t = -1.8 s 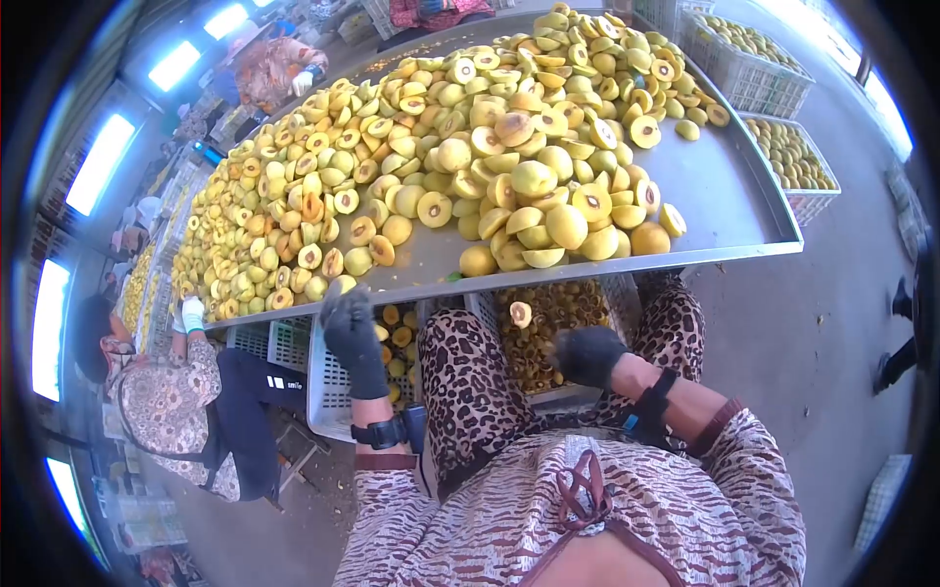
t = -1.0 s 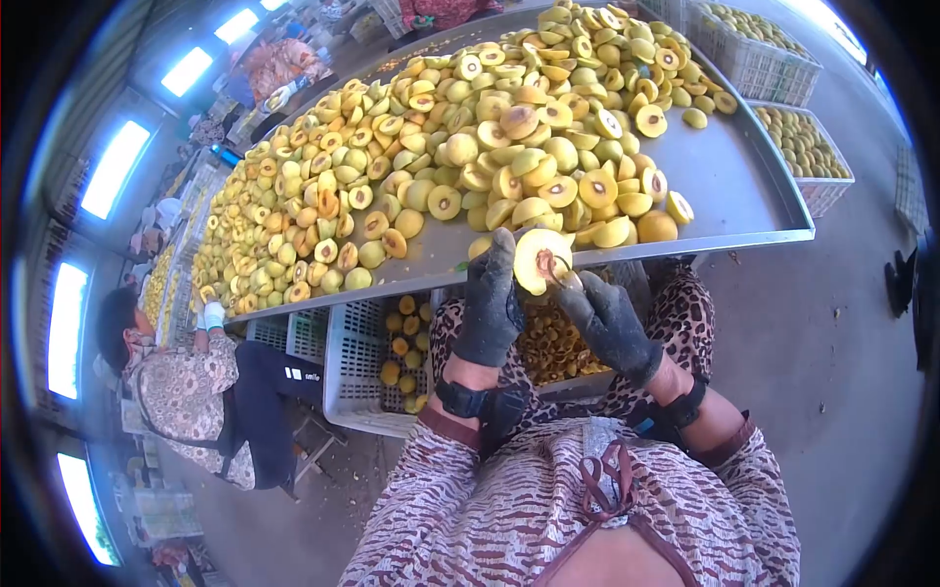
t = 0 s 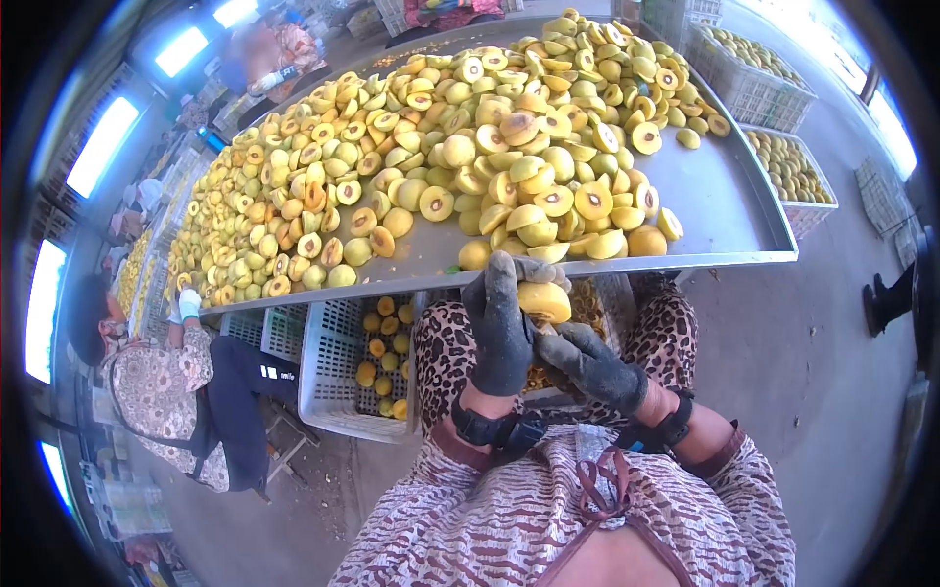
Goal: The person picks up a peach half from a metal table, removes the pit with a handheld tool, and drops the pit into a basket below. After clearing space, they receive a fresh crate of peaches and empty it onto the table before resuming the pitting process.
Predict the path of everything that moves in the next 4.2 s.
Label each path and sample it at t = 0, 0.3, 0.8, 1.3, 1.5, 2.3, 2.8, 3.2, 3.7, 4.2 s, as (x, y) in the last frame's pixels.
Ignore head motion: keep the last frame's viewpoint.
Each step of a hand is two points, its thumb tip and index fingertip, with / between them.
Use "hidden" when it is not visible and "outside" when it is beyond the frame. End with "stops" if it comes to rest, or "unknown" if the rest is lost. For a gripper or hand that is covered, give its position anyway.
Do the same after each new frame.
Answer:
metal pitting tool: (540, 329) (538, 361) (571, 335) (523, 267) (522, 270) (528, 283) (537, 278) (532, 277) (530, 290) (527, 265)
yellow peach half: (543, 302) (441, 306) hidden hidden hidden hidden hidden hidden hidden hidden
yellow peach half: hidden hidden hidden (491, 241) (493, 251) (512, 267) (512, 257) (505, 258) (506, 260) (511, 247)
left hand: (493, 261)/(545, 277) (387, 271)/(439, 282) (516, 227)/(529, 202) (464, 248)/(480, 222) (453, 248)/(483, 225) (458, 246)/(506, 237) (450, 239)/(507, 221) (443, 238)/(501, 222) (441, 240)/(502, 224) (453, 236)/(500, 218)
right hand: (542, 338)/(523, 353) (538, 376)/(533, 376) (565, 341)/(578, 343) (523, 289)/(524, 282) (527, 290)/(525, 283) (522, 299)/(525, 291) (524, 297)/(538, 279) (518, 299)/(534, 282) (518, 310)/(528, 297) (521, 287)/(520, 282)

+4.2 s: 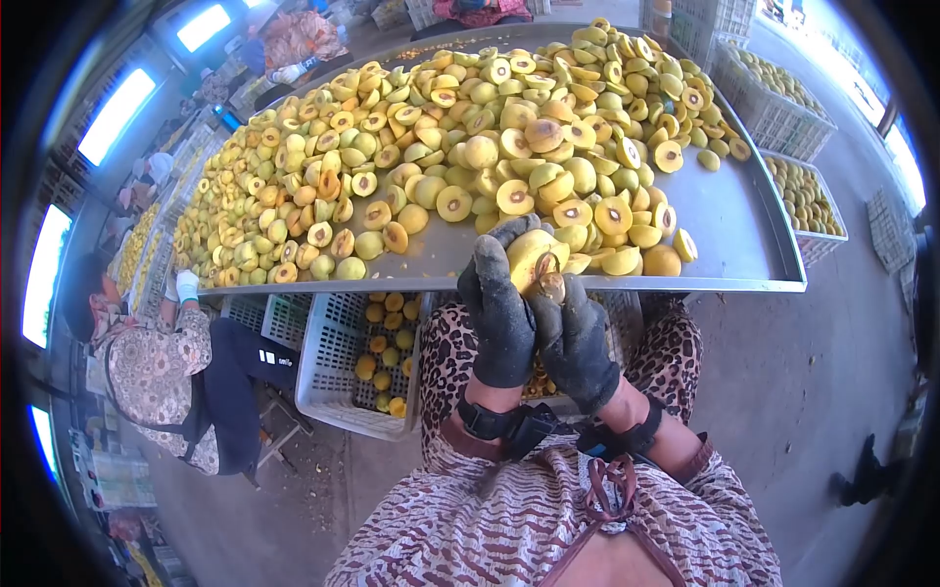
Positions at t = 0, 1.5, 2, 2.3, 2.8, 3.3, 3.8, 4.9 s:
metal pitting tool: (549, 279) (570, 277) (551, 305) (569, 322) (551, 340) (519, 391) hidden hidden
yellow peach half: (536, 260) (543, 276) (536, 297) (552, 311) (550, 315) (502, 341) hidden hidden
left hand: (479, 244)/(527, 228) (506, 266)/(544, 245) (547, 294)/(527, 270) (553, 301)/(547, 283) (516, 271)/(558, 290) (446, 290)/(505, 311) (373, 311)/(379, 292) (644, 281)/(652, 263)
right hand: (541, 300)/(540, 295) (567, 299)/(572, 304) (545, 329)/(561, 326) (564, 343)/(569, 340) (547, 355)/(537, 363) (520, 412)/(504, 413) (544, 346)/(553, 343) (696, 444)/(699, 450)

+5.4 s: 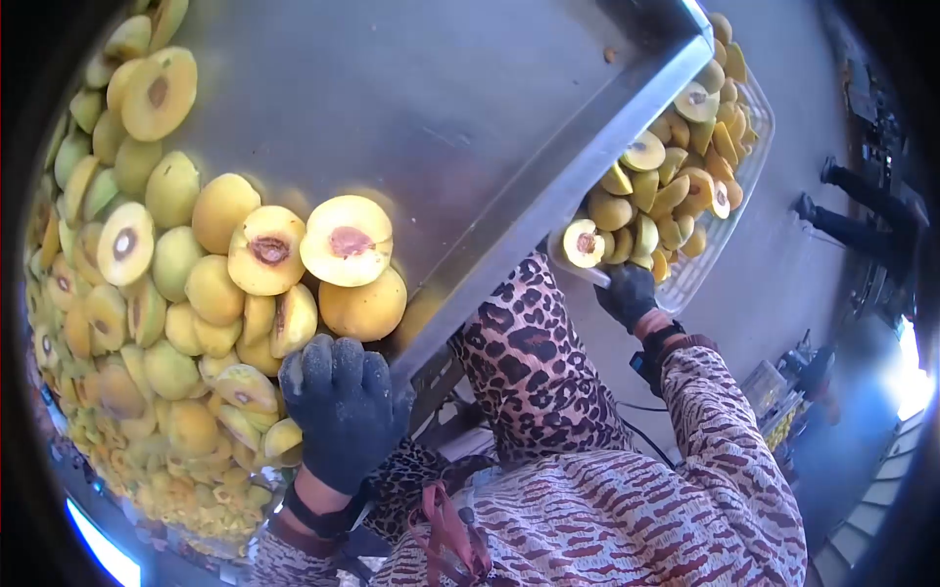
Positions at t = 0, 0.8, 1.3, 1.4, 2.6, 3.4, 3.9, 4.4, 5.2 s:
white plastic peach crate: (668, 183) (680, 144) (683, 145) (683, 142) (357, 367) (275, 84) hidden hidden (44, 245)
left hand: (396, 377)/(366, 372) (382, 355)/(349, 338) (401, 358)/(370, 356) (396, 356)/(367, 355) (293, 430)/(266, 363) (447, 344)/(346, 327) (163, 514)/(135, 498) (121, 514)/(103, 484) (290, 433)/(251, 430)
right hand: (599, 277)/(606, 281) (588, 277)/(594, 280) (589, 287)/(595, 284) (591, 281)/(597, 277) (420, 501)/(393, 491) (543, 246)/(519, 165) unknown

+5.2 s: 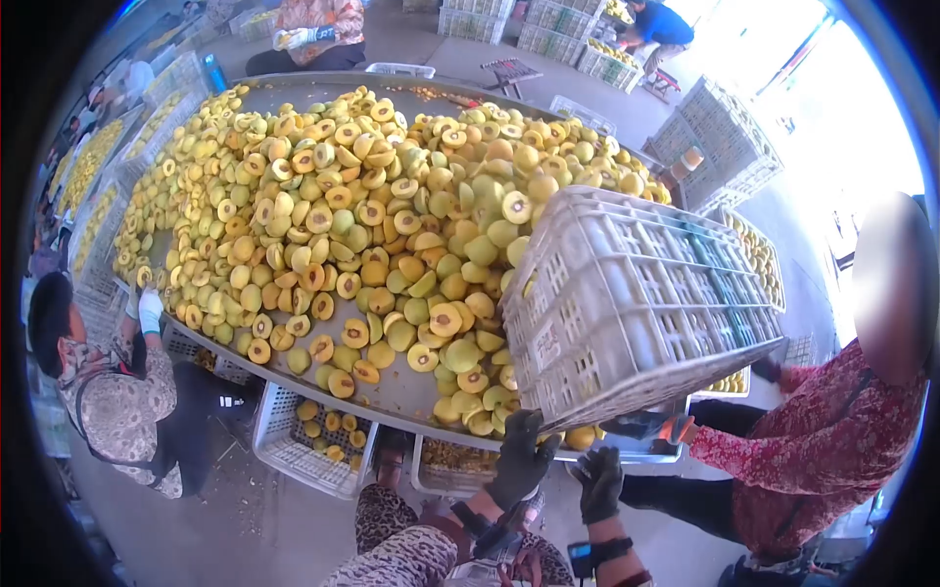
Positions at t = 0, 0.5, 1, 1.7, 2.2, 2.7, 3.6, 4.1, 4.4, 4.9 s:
white plastic peach crate: (639, 305) (639, 336) (698, 272) hidden hidden hidden hidden hidden hidden hidden
white basket of pitted peaches: (314, 437) (314, 437) (314, 437) (314, 437) (314, 437) (314, 437) (301, 476) (295, 492) (305, 456) (318, 421)
white basket of peach pits: (458, 467) (458, 467) (458, 467) (458, 467) (458, 467) hidden hidden hidden (476, 480) (499, 467)
left hand: (554, 444)/(536, 417) (568, 449)/(551, 430) (640, 318)/(614, 281) (307, 364)/(286, 371) (298, 374)/(266, 386) (302, 421)/(277, 412) (305, 513)/(301, 512) (322, 503)/(314, 497) (313, 484)/(311, 480) (321, 475)/(315, 467)
right hand: (594, 458)/(595, 446) (585, 435)/(603, 417) (690, 411)/(688, 405) (546, 404)/(559, 390) (491, 403)/(505, 373) (486, 403)/(503, 371) (475, 514)/(478, 512) (467, 506)/(473, 506) (460, 500)/(468, 501) (471, 507)/(483, 509)

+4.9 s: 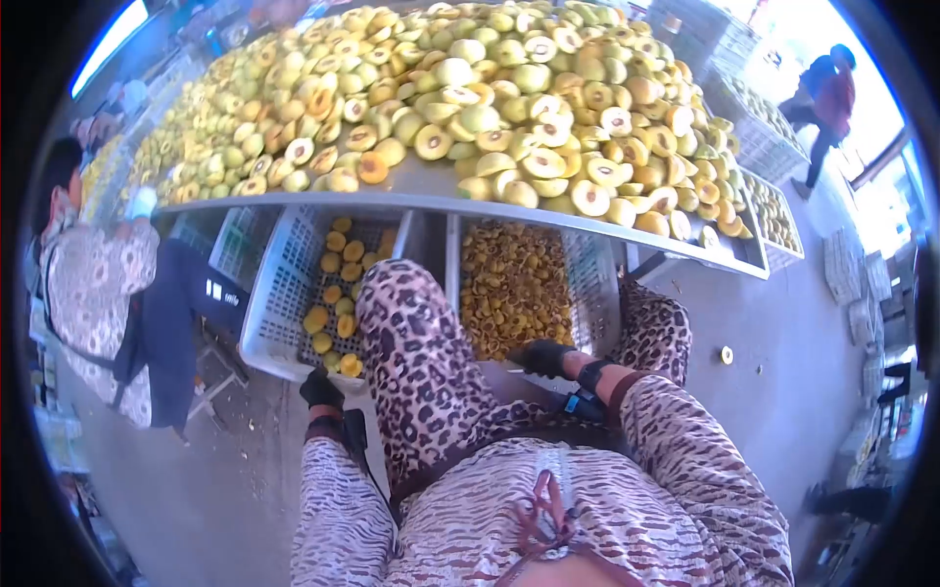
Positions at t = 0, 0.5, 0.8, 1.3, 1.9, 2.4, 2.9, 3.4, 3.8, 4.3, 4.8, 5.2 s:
metal pitting tool: hidden hidden hidden hidden hidden hidden hidden hidden hidden (499, 136) (567, 175) (574, 211)
white basket of pitted peaches: (320, 296) (270, 280) stops
white basket of peach pits: (532, 293) (576, 279) stops
yellow peach half: (726, 355) (726, 355) (726, 355) (742, 370) (758, 315) (772, 157) hidden hidden hidden hidden hidden hidden
yellow peach half: hidden hidden hidden hidden hidden hidden (471, 94) (427, 101) (440, 100) (457, 121) (556, 141) (588, 149)
left hand: (327, 374)/(320, 368) (328, 297)/(306, 286) (689, 208)/(672, 144) (713, 265)/(713, 247) (707, 268)/(731, 244) (684, 133)/(697, 159) (447, 83)/(463, 79) (381, 81)/(439, 115) (400, 95)/(437, 97) (394, 95)/(460, 98) (496, 91)/(547, 109) (542, 89)/(582, 133)
right hand: (508, 358)/(522, 368) (730, 293)/(699, 294) (740, 361)/(740, 369) (732, 367)/(747, 375) (698, 415)/(699, 413) (787, 129)/(762, 117) (551, 294)/(553, 293) (518, 407)/(519, 406) (509, 360)/(507, 355) (496, 167)/(510, 155) (561, 201)/(561, 184) (558, 223)/(554, 211)

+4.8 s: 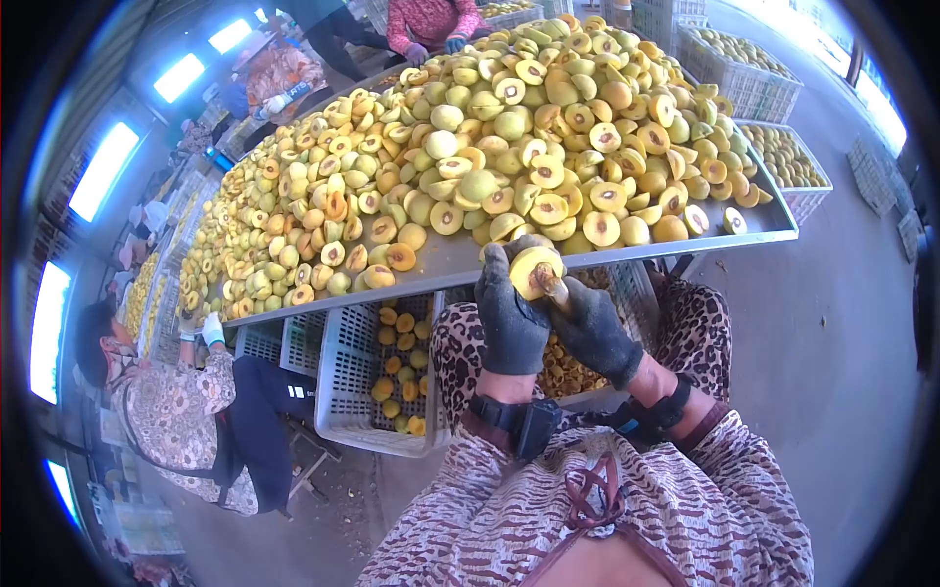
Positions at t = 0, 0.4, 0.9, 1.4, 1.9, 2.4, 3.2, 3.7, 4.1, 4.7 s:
metal pitting tool: (552, 285) (566, 301) (564, 335) (556, 313) (535, 293) (568, 301) (576, 333) (633, 308) (595, 263) (593, 277)
yellow peach half: (536, 271) (559, 269) (521, 298) hidden hidden hidden hidden hidden hidden hidden
orange-yellow peach half: (399, 257) (399, 257) (399, 257) (441, 263) (513, 274) (566, 275) (429, 301) hidden hidden hidden
yellow peach half: hidden hidden hidden hidden hidden hidden hidden hidden (580, 227) (590, 255)
left hand: (485, 252)/(525, 241) (514, 237)/(555, 249) (468, 265)/(514, 276) (416, 249)/(402, 235) (472, 264)/(513, 251) (526, 253)/(564, 254) (413, 277)/(418, 281) (561, 221)/(549, 186) (578, 215)/(575, 213) (557, 230)/(579, 233)
right hand: (552, 307)/(550, 292) (555, 316)/(552, 306) (562, 375)/(546, 356) (551, 335)/(554, 332) (525, 305)/(526, 303) (550, 319)/(546, 301) (579, 343)/(582, 341) (624, 315)/(630, 321) (591, 274)/(593, 269) (583, 291)/(583, 283)

